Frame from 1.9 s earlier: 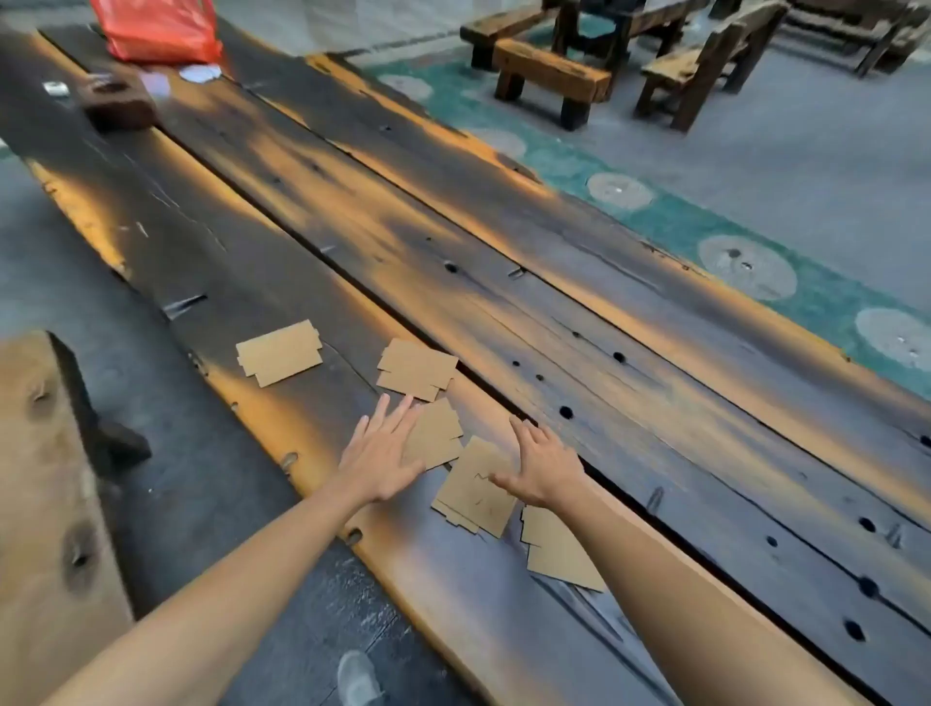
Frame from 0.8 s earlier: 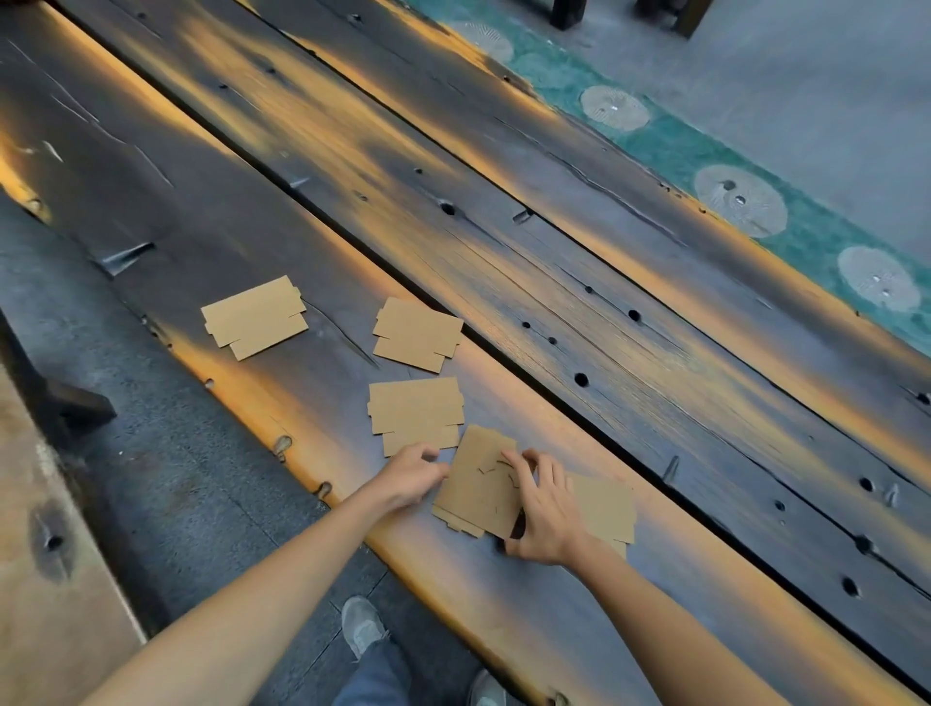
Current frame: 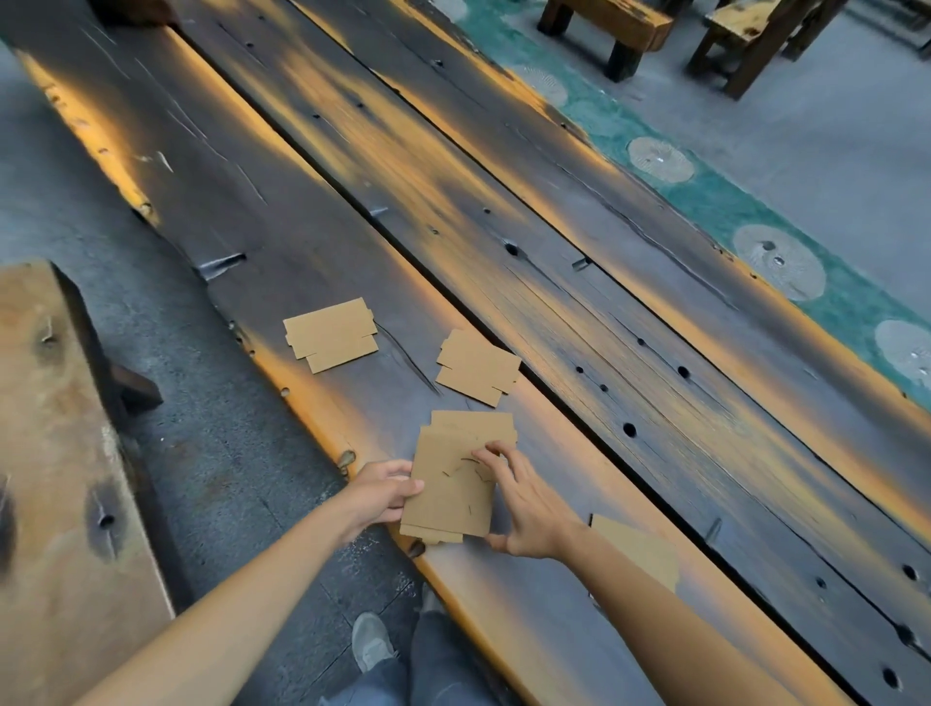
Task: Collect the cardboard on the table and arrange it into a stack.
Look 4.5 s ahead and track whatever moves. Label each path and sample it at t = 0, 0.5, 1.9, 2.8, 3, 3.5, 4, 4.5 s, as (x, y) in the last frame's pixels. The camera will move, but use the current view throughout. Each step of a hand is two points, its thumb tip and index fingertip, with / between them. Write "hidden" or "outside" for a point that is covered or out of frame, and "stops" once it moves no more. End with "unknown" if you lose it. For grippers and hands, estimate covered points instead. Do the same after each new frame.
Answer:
flat brown cardboard piece: (448, 485) (378, 419) (398, 376) hidden hidden hidden hidden hidden
flat brown cardboard piece: (477, 425) (463, 448) (440, 392) (371, 386) (341, 376) (272, 368) (279, 369) (337, 364)
flat brown cardboard piece: (332, 335) (332, 335) (332, 335) (332, 335) (332, 335) (337, 340) (352, 338) (362, 302)
left hand: (420, 487)/(427, 477) (353, 434)/(345, 423) (402, 380)/(413, 366) (337, 372)/(348, 358) (303, 364)/(315, 351) (234, 363)/(244, 348) (239, 361)/(251, 349) (301, 346)/(315, 340)
right hand: (479, 539)/(476, 450) (471, 486)/(469, 420) (478, 374)/(479, 373) (401, 361)/(399, 364) (381, 341)/(385, 345) (328, 329)/(375, 318) (363, 324)/(371, 322) (382, 312)/(369, 292)

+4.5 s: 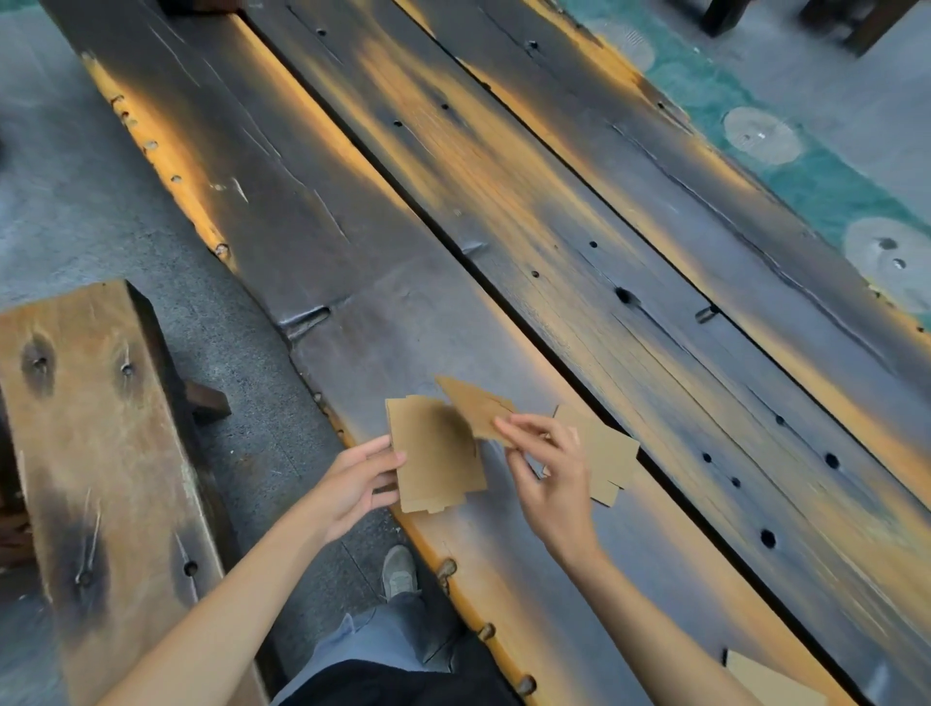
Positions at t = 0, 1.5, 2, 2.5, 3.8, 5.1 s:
flat brown cardboard piece: (479, 409) (510, 496) (501, 481) (524, 473) hidden hidden
flat brown cardboard piece: (601, 453) (590, 455) (587, 455) (609, 448) (626, 546) (694, 630)
flat brown cardboard piece: (774, 684) (774, 684) (774, 684) (774, 684) (774, 684) outside
left hand: (407, 459)/(419, 443) (501, 516)/(503, 493) (490, 497)/(493, 477) (512, 487)/(516, 473) (590, 561)/(603, 540) (690, 637)/(708, 629)
right hand: (512, 442)/(498, 417) (626, 462)/(648, 445) (619, 455)/(655, 447) (636, 495)/(639, 474) (596, 624)/(586, 591) outside

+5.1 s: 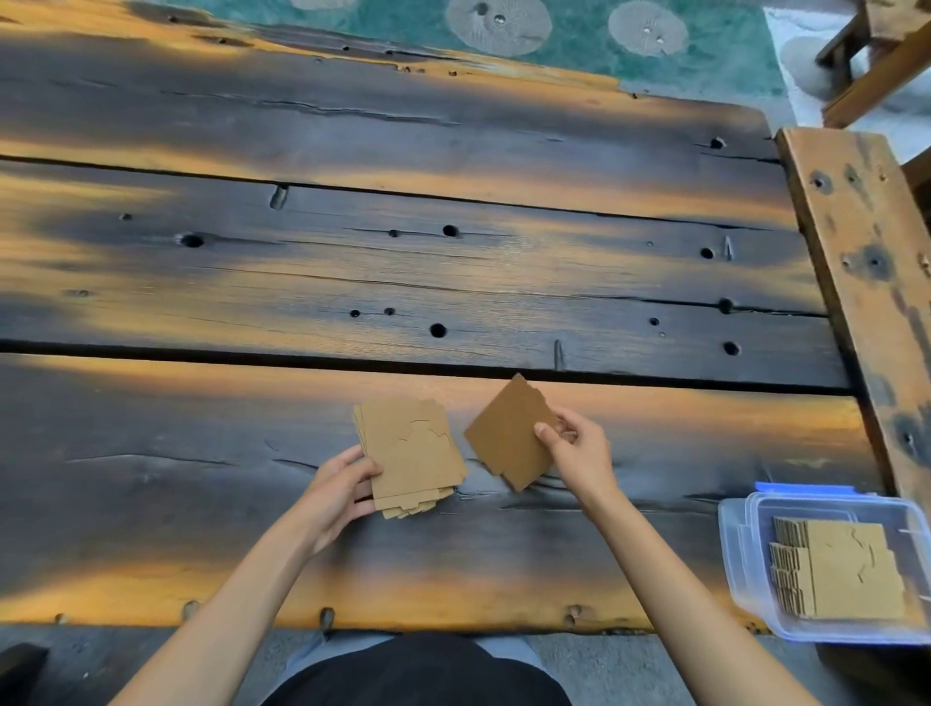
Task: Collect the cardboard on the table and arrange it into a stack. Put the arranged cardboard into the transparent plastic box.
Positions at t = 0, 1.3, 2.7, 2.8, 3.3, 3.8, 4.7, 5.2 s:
flat brown cardboard piece: (514, 432) (464, 480) (531, 618) (553, 632) (741, 658) (881, 631) (864, 569) (881, 578)
left hand: (380, 470)/(397, 448) (432, 491)/(463, 476) (540, 559)/(553, 538) (552, 575)/(562, 559) (722, 633)/(716, 605) (827, 608)/(820, 581) (826, 563)/(816, 573) (862, 526)/(837, 528)
right hand: (540, 426)/(539, 408) (504, 526)/(461, 508) (566, 638)/(595, 592) (592, 655)/(619, 604) outside/(798, 688) (927, 679)/outside (930, 593)/(914, 585) outside

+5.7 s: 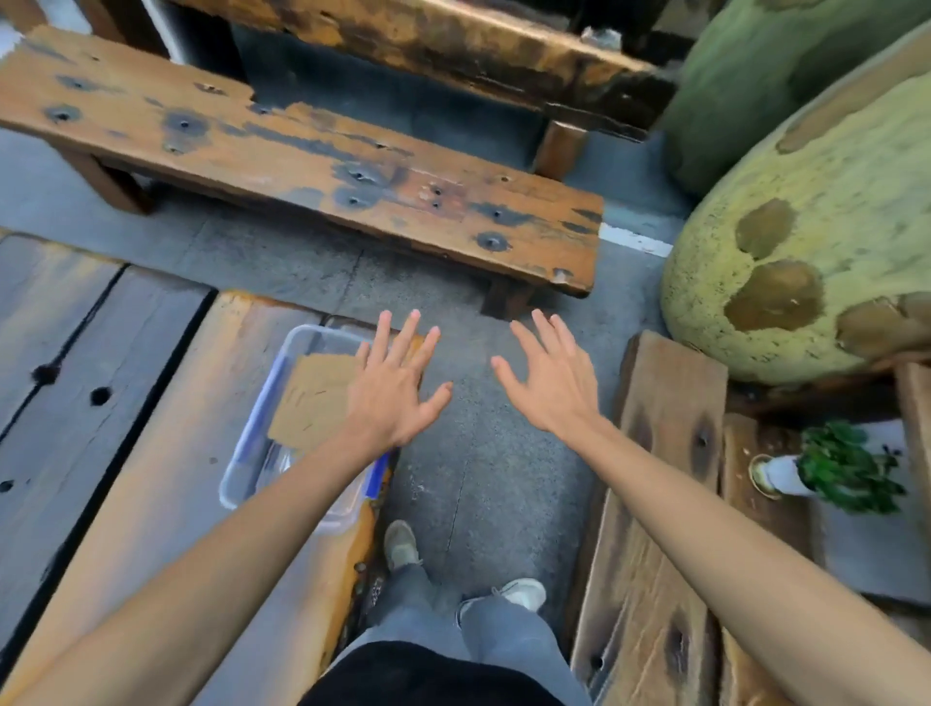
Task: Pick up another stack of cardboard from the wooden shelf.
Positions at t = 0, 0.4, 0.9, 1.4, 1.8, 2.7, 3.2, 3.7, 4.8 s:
left hand: (450, 386)/(432, 332) (597, 414)/(580, 351) (832, 496)/(837, 432) outside outside unknown
right hand: (499, 359)/(518, 326) (647, 422)/(672, 387) (924, 548)/outside outside outside unknown

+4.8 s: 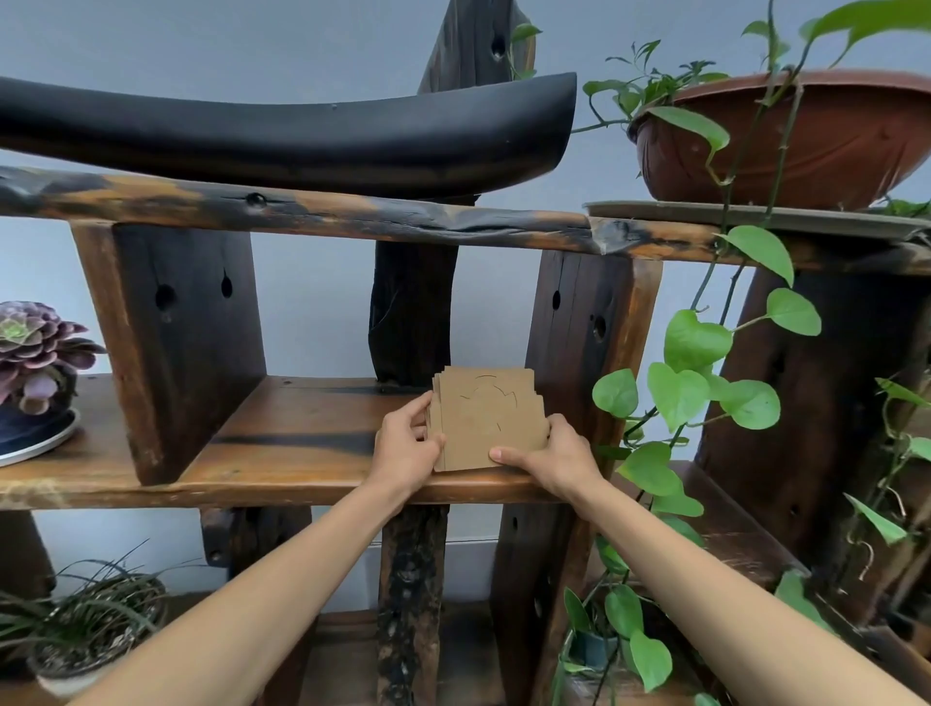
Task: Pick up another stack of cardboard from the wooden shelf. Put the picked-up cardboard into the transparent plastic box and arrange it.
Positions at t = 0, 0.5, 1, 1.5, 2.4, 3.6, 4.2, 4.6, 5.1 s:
stack of brown cardboard: (487, 418) (461, 453) (454, 544) (399, 653) outside hidden hidden hidden hidden
left hand: (441, 437)/(427, 391) (410, 479)/(396, 418) (399, 580)/(392, 522) outside/(306, 640) outside unknown
right hand: (488, 454)/(532, 432) (503, 473)/(506, 462) (499, 556)/(499, 543) (464, 660)/(451, 631) outside unknown

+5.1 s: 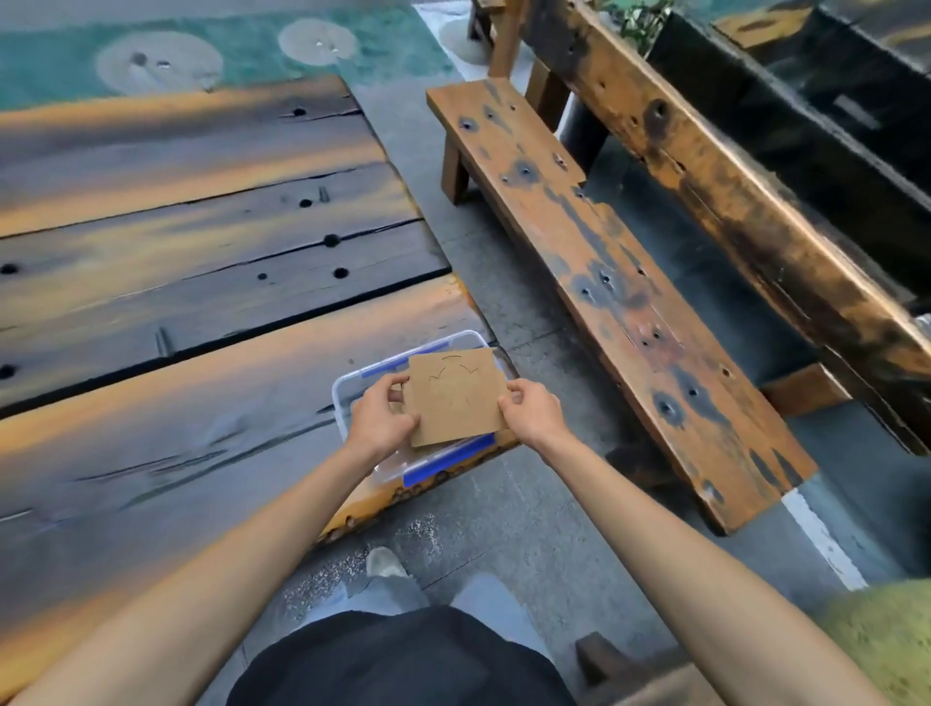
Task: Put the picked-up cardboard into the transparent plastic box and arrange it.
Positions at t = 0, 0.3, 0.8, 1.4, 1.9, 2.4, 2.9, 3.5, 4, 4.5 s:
stack of brown cardboard: (455, 396) (446, 396) (448, 400) (451, 404) (458, 408) (464, 408) (462, 412) (463, 412) (463, 415) (464, 405)
left hand: (411, 417)/(411, 379) (409, 418)/(404, 383) (425, 420)/(406, 402) (438, 409)/(418, 408) (449, 399)/(434, 412) (453, 397)/(439, 408) (451, 400)/(433, 411) (453, 397)/(436, 414) (450, 401)/(430, 415) (445, 380)/(412, 422)
right hand: (504, 398)/(503, 389) (492, 391)/(492, 381) (486, 374)/(496, 365) (423, 399)/(429, 363) (448, 411)/(439, 390) (468, 409)/(432, 384) (469, 408)/(427, 386) (459, 406)/(424, 382) (460, 406)/(425, 387) (440, 398)/(417, 371)

